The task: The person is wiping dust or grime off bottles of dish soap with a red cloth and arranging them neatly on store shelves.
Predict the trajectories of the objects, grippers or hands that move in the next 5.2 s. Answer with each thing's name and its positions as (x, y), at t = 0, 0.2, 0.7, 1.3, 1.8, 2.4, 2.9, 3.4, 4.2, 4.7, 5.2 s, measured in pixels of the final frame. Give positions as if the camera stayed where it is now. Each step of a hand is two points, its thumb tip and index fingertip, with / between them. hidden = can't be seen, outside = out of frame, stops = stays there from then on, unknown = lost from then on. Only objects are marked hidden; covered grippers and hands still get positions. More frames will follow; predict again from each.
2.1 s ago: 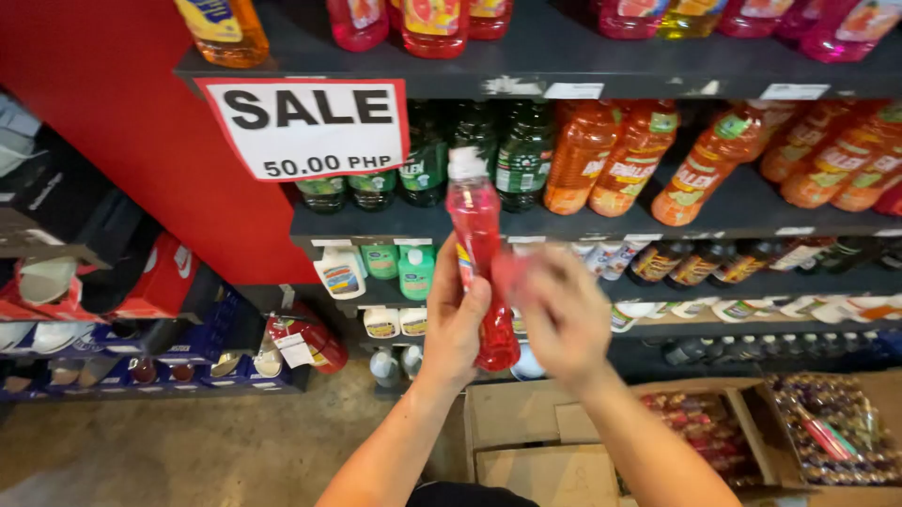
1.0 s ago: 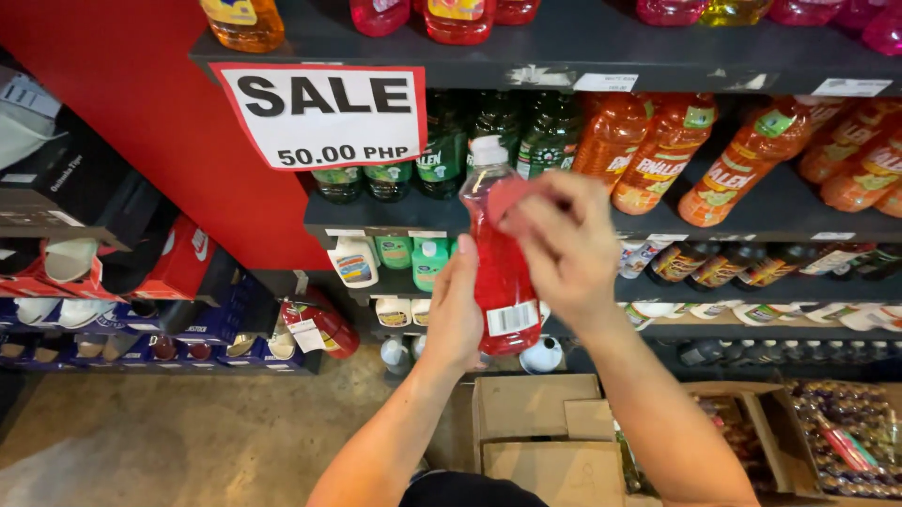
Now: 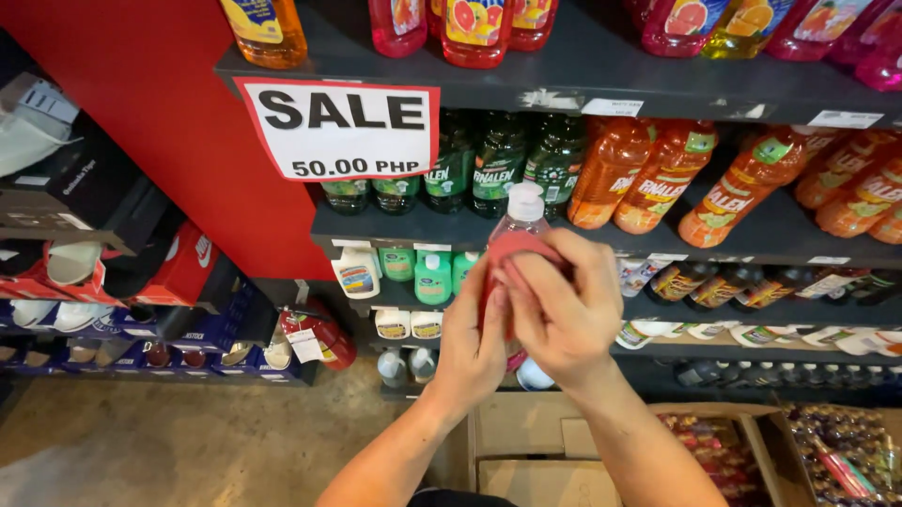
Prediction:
red cloth: (519, 251) (553, 242) (556, 234) (538, 270) (569, 243) (479, 352) (499, 361) (513, 339) (580, 312) (578, 335) (646, 177)
red Ajax dish soap bottle: (510, 282) (510, 294) (509, 299) (502, 299) (514, 313) (481, 254) (494, 260) (497, 251) (484, 239) (497, 237) hidden
left hand: (501, 290)/(497, 250) (498, 296)/(505, 257) (479, 275)/(499, 257) (464, 266)/(492, 248) (509, 302)/(529, 275) (445, 217)/(501, 208) (450, 218)/(515, 203) (444, 203)/(509, 205) (390, 199)/(446, 157) (411, 196)/(486, 176) (626, 117)/(602, 69)
right hand: (519, 267)/(532, 257) (535, 248)/(555, 233) (552, 230)/(538, 220) (527, 288)/(544, 270) (557, 251)/(569, 239) (498, 360)/(490, 358) (512, 371)/(518, 363) (511, 354)/(524, 340) (552, 309)/(570, 326) (561, 331)/(587, 332) (599, 174)/(618, 124)

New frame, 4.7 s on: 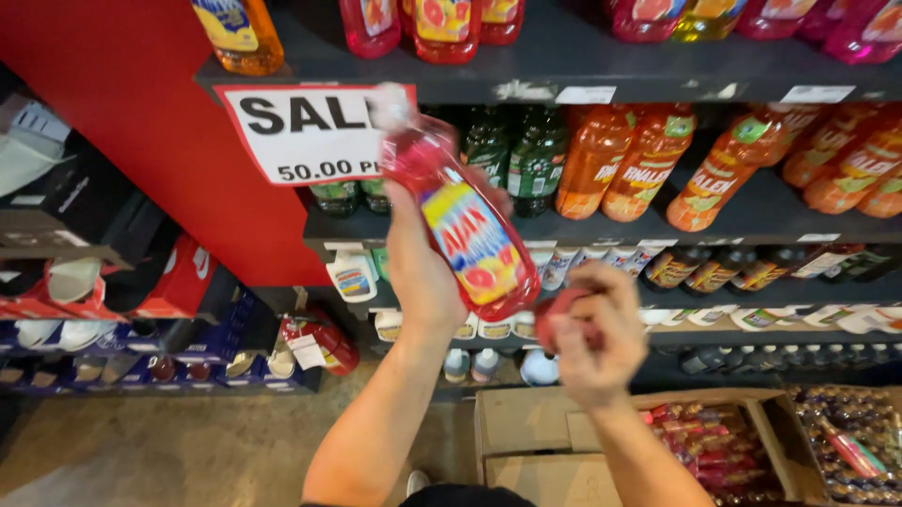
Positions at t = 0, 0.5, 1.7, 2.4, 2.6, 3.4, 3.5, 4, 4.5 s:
red cloth: (561, 317) (615, 157) hidden hidden hidden (563, 2) (572, 7) (580, 40) (564, 33)
red Ajax dish soap bottle: (457, 214) (686, 3) outside outside outside outside stops
left hand: (389, 188)/(461, 165) (590, 100)/(564, 54) (510, 59)/(509, 41) (516, 60)/(515, 39) (514, 56)/(515, 38) (516, 58)/(514, 39) (517, 59)/(515, 40) (513, 60)/(512, 44) (516, 59)/(509, 46)
right hand: (545, 314)/(569, 313) (569, 158)/(585, 107) outside outside outside outside outside (566, 31)/(583, 33) (554, 12)/(573, 14)

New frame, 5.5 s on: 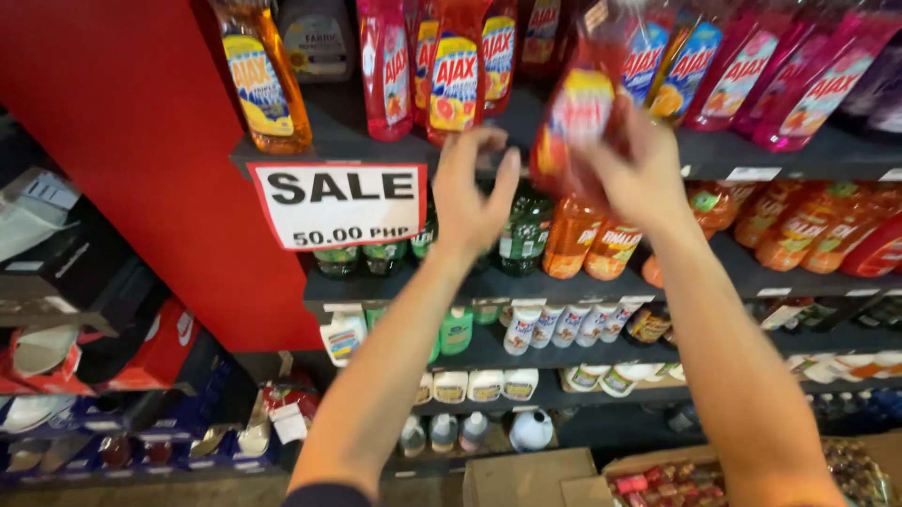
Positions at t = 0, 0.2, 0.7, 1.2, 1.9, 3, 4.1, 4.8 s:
red cloth: (599, 166) (572, 338) (585, 322) (569, 285) (484, 384) (533, 320) (556, 323) (535, 375)
red Ajax dish soap bottle: (581, 106) (568, 263) (547, 370) (553, 365) (518, 326) (525, 358) (518, 332) (494, 298)
left hand: (511, 156)/(499, 140) (532, 317)/(530, 276) (531, 396)/(528, 360) (507, 363)/(539, 346) (447, 363)/(500, 335) (498, 384)/(508, 349) (477, 347)/(511, 330) (455, 323)/(496, 302)
right hand: (579, 140)/(582, 119) (564, 314)/(565, 276) (588, 338)/(597, 304) (566, 300)/(579, 271) (503, 412)/(499, 376) (536, 337)/(551, 314) (569, 330)/(566, 314) (532, 397)/(548, 366)

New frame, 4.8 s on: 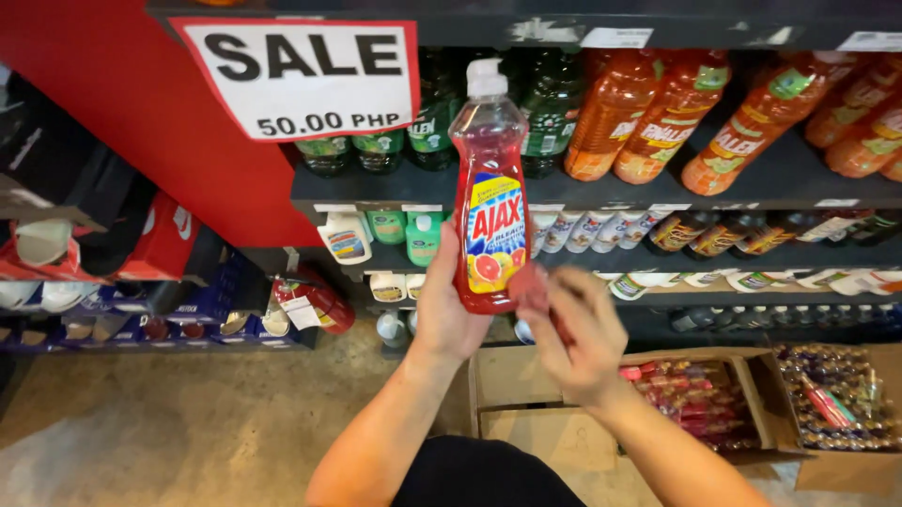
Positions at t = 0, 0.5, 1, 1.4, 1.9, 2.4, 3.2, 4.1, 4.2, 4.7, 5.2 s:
red cloth: (530, 289) (473, 284) (522, 289) (550, 281) (519, 322) (560, 339) (557, 242) (573, 203) (507, 228) (505, 270) (544, 243)
red Ajax dish soap bottle: (490, 197) (502, 175) (495, 187) (488, 184) (480, 197) (520, 217) (534, 255) (520, 262) (511, 254) (502, 252) (491, 230)
left hand: (441, 226)/(493, 202) (416, 215)/(494, 177) (434, 213)/(521, 198) (441, 211)/(523, 200) (432, 230)/(511, 209) (466, 232)/(522, 233) (499, 250)/(537, 223) (482, 254)/(504, 217) (477, 255)/(500, 222) (461, 244)/(489, 205) (444, 229)/(492, 201)
right hand: (525, 312)/(546, 280) (497, 291)/(490, 258) (521, 312)/(519, 292) (558, 309)/(551, 291) (554, 314)/(554, 302) (565, 341)/(577, 322) (567, 251)/(569, 227) (578, 199)/(585, 186) (520, 240)/(535, 225) (526, 281)/(525, 258) (550, 248)/(565, 230)

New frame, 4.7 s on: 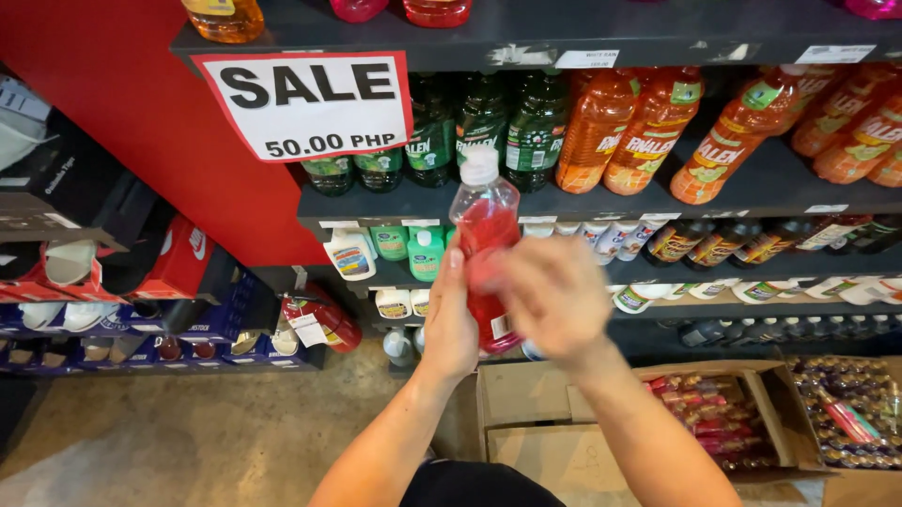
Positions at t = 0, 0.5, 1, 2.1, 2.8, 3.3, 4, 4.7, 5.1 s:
red cloth: (488, 270) (523, 244) (471, 316) (517, 217) (496, 319) (538, 375) outside outside outside
red Ajax dish soap bottle: (489, 256) (478, 236) (463, 226) (500, 259) (465, 238) (536, 267) outside outside outside
left hand: (449, 249)/(476, 213) (433, 236)/(478, 209) (419, 229)/(476, 212) (459, 245)/(494, 237) (441, 226)/(480, 210) (496, 246)/(541, 237) outside outside outside
right hand: (508, 281)/(504, 257) (530, 249)/(541, 231) (496, 331)/(480, 307) (523, 222)/(521, 196) (517, 319)/(508, 300) (543, 339)/(536, 298) outside outside outside

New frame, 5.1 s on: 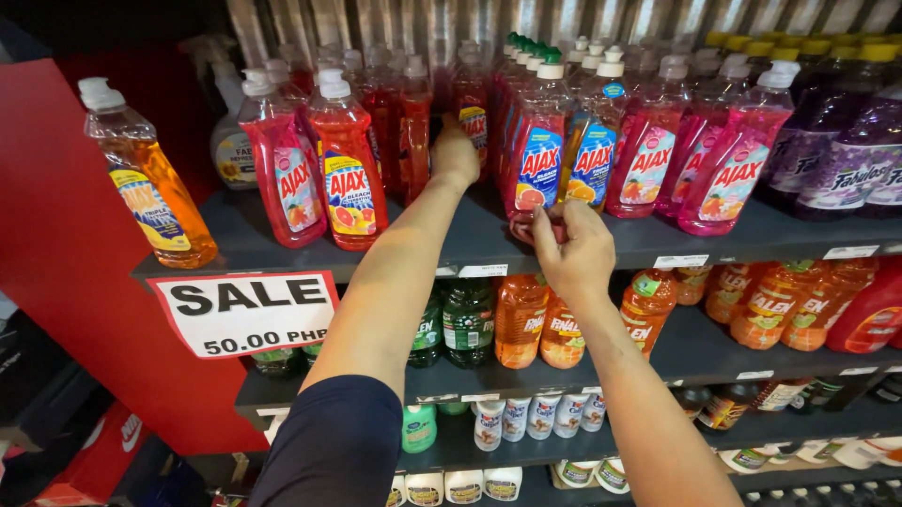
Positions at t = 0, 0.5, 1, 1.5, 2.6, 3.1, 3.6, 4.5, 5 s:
red cloth: (530, 227) (529, 228) (529, 233) (530, 231) (435, 382) (381, 408) (429, 411) (444, 413) (486, 436)
red Ajax dish soap bottle: (414, 137) (414, 137) (414, 137) (418, 130) (415, 433) (416, 460) (420, 456) (444, 506) (437, 476)
left hand: (465, 133)/(457, 125) (478, 154)/(430, 117) (475, 179)/(469, 130) (440, 171)/(401, 158) (381, 439)/(427, 416) (389, 471)/(414, 427) (391, 475)/(419, 429) (417, 474)/outside (401, 479)/(453, 466)
right hand: (538, 211)/(553, 221) (541, 209)/(554, 221) (541, 214)/(554, 226) (539, 212)/(552, 224) (442, 392)/(457, 362) (408, 417)/(403, 398) (442, 402)/(441, 382) (468, 397)/(448, 389) (500, 428)/(499, 410)

